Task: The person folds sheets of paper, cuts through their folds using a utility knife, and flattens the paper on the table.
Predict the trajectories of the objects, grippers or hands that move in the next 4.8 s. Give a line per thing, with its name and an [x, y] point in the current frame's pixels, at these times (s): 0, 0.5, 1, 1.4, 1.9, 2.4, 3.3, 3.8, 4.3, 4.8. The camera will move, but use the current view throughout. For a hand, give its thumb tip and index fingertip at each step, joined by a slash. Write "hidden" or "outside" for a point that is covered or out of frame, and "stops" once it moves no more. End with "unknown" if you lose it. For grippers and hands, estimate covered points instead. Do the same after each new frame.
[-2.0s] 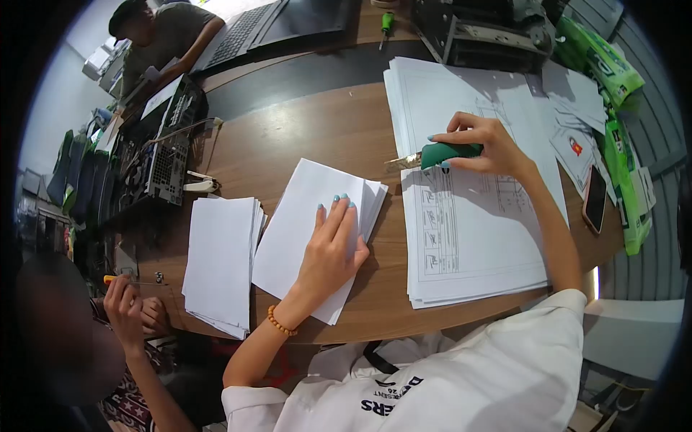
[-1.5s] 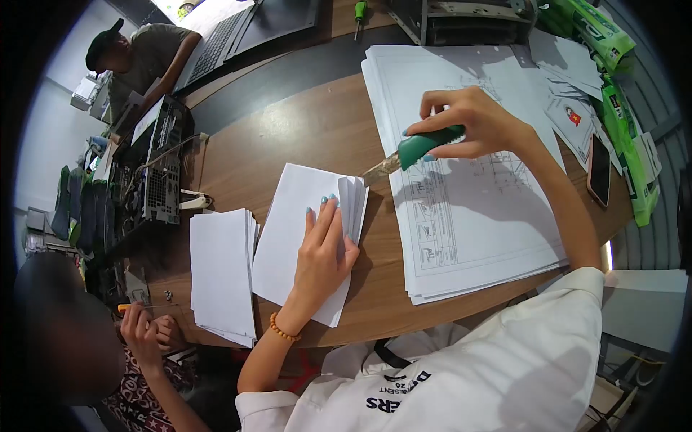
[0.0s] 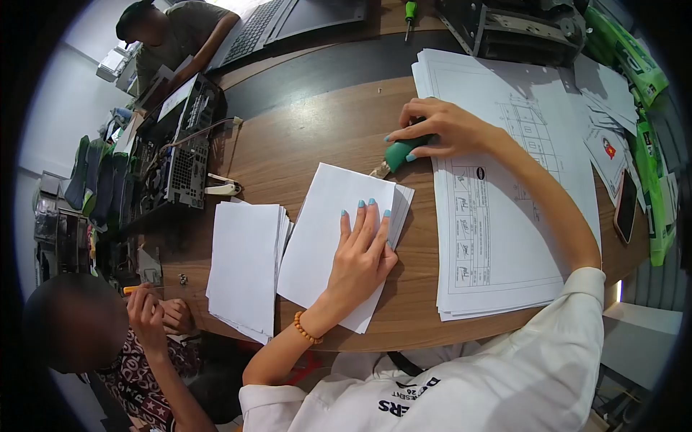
green utility knife: [399, 152] [406, 149] [395, 146] [386, 144] [381, 147] [403, 160] [394, 161] [381, 156] [374, 144] [366, 119]
small folded white paper: [335, 243] [338, 241] [341, 240] [340, 240] [342, 241] [358, 252] [356, 255] stops
left hand: [379, 248]/[383, 219] [380, 249]/[385, 220] [384, 251]/[391, 223] [384, 251]/[389, 223] [387, 251]/[392, 223] [347, 213]/[328, 182] [339, 223]/[333, 191] unknown
right hand: [414, 154]/[391, 140] [423, 152]/[401, 138] [410, 149]/[387, 137] [400, 147]/[378, 134] [397, 148]/[372, 137] [420, 164]/[397, 152] [411, 163]/[385, 152] [398, 155]/[373, 146] [391, 149]/[366, 138] [378, 127]/[367, 102]

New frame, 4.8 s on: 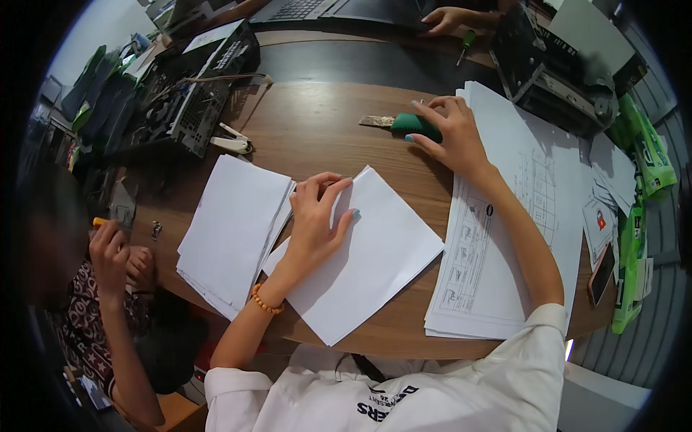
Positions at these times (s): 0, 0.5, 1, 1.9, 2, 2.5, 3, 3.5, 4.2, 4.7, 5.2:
small folded white paper: [357, 255] [361, 254] [164, 201] [229, 238] [223, 245] stops
large technical drawing sheets: [508, 221] [508, 221] [508, 221] [508, 221] [508, 221] [508, 221] [508, 221] [508, 221] [508, 221] [564, 218] [333, 245]
left hand: [348, 214]/[348, 182] [353, 210]/[342, 175] [159, 327]/[135, 307] [206, 200]/[201, 192] [184, 212]/[185, 199] outside [169, 242]/[164, 215] [176, 226]/[165, 199] [265, 234]/[250, 201] [253, 217]/[232, 188] [176, 259]/[238, 254]
right hand: [416, 135]/[415, 108] [392, 209]/[392, 197] [208, 231]/[190, 219] [254, 298]/[257, 286] [265, 303]/[269, 291] unknown

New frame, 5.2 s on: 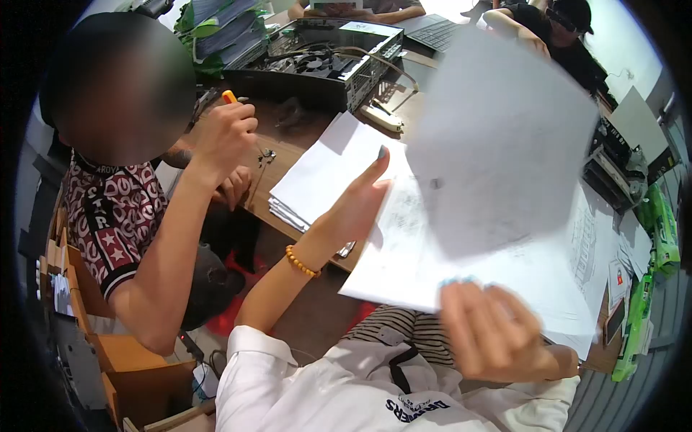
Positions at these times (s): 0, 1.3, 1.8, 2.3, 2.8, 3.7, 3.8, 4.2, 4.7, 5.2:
large technical drawing sheets: [487, 205] [445, 259] [451, 233] [440, 225] [442, 232] [446, 235] [447, 235] [455, 235] [450, 234] [446, 234]
left hand: [389, 155]/[422, 184] [434, 279]/[457, 260] [337, 213]/[332, 194] [373, 165]/[372, 166] [383, 164]/[384, 164] [391, 166]/[392, 166] [394, 163]/[393, 162] [394, 165]/[389, 169] [385, 169]/[381, 176] [380, 175]/[375, 170]
right hand: [468, 309]/[462, 290] [463, 359]/[461, 357] [445, 187]/[443, 182] [423, 171]/[426, 167] [414, 159]/[410, 152] [425, 159]/[420, 155] [425, 160]/[419, 156] [432, 193]/[443, 158] [429, 284]/[442, 235] [430, 290]/[439, 237]

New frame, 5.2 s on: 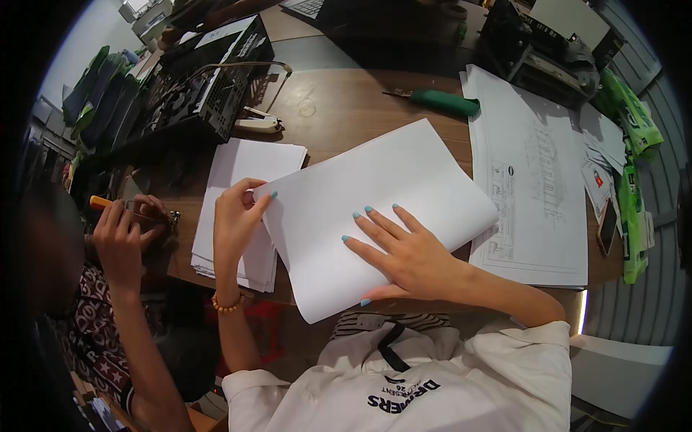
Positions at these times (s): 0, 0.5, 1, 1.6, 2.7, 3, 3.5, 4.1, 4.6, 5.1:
large technical drawing sheets: [373, 216] [374, 214] [368, 214] [365, 219] [368, 209] stops
left hand: [269, 194]/[266, 189] [268, 195]/[266, 191] [373, 295]/[359, 251] [372, 293]/[356, 248] [258, 186]/[258, 185] [258, 186]/[257, 188] [257, 187]/[255, 190] [409, 303]/[369, 244] [421, 325]/[408, 264] [416, 324]/[411, 270]

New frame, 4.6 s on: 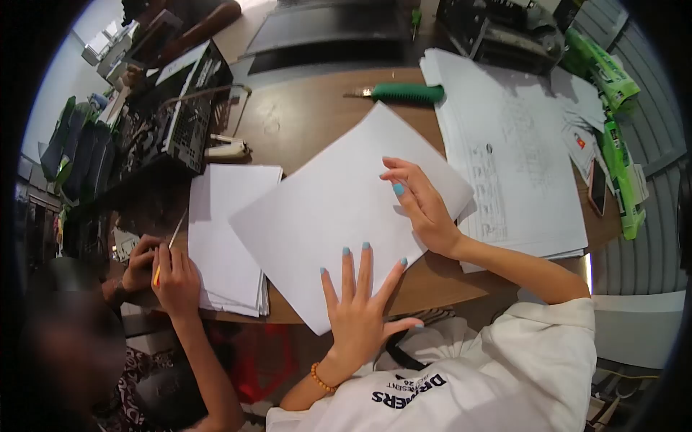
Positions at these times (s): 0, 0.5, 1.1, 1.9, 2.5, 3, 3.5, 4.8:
green utility knife: [398, 93] [398, 93] [398, 93] [398, 93] [398, 93] [398, 93] [398, 93] [515, 195]
large technical drawing sheets: [351, 214] [350, 214] [348, 216] [346, 219] [341, 226] [370, 251] [395, 275] [320, 218]
left hand: [423, 321]/[400, 265] [418, 320]/[404, 270] [414, 316]/[399, 269] [331, 327]/[337, 314] [327, 334]/[326, 320] [340, 363]/[226, 410] [321, 317]/[336, 306] [269, 283]/[278, 246]
right hand: [402, 187]/[386, 177] [432, 153]/[430, 132] [366, 225]/[362, 191] [365, 231]/[359, 198] [366, 263]/[347, 231] [446, 307]/[433, 292] [469, 280]/[454, 296] [527, 213]/[530, 191]

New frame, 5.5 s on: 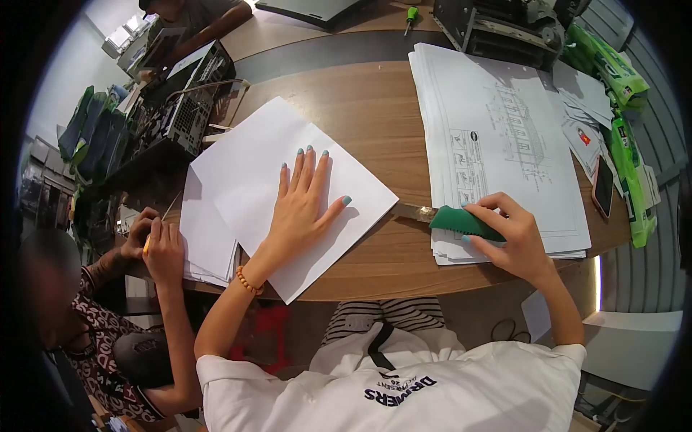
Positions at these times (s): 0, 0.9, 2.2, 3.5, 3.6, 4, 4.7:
green utility knife: [452, 220] [435, 207] [417, 172] [400, 162] [403, 157] [411, 159] [395, 147]
right hand: [476, 238]/[473, 210] [458, 225]/[453, 197] [445, 183]/[426, 157] [427, 170]/[411, 147] [429, 165]/[414, 142] [436, 166]/[418, 144] [417, 153]/[400, 134]

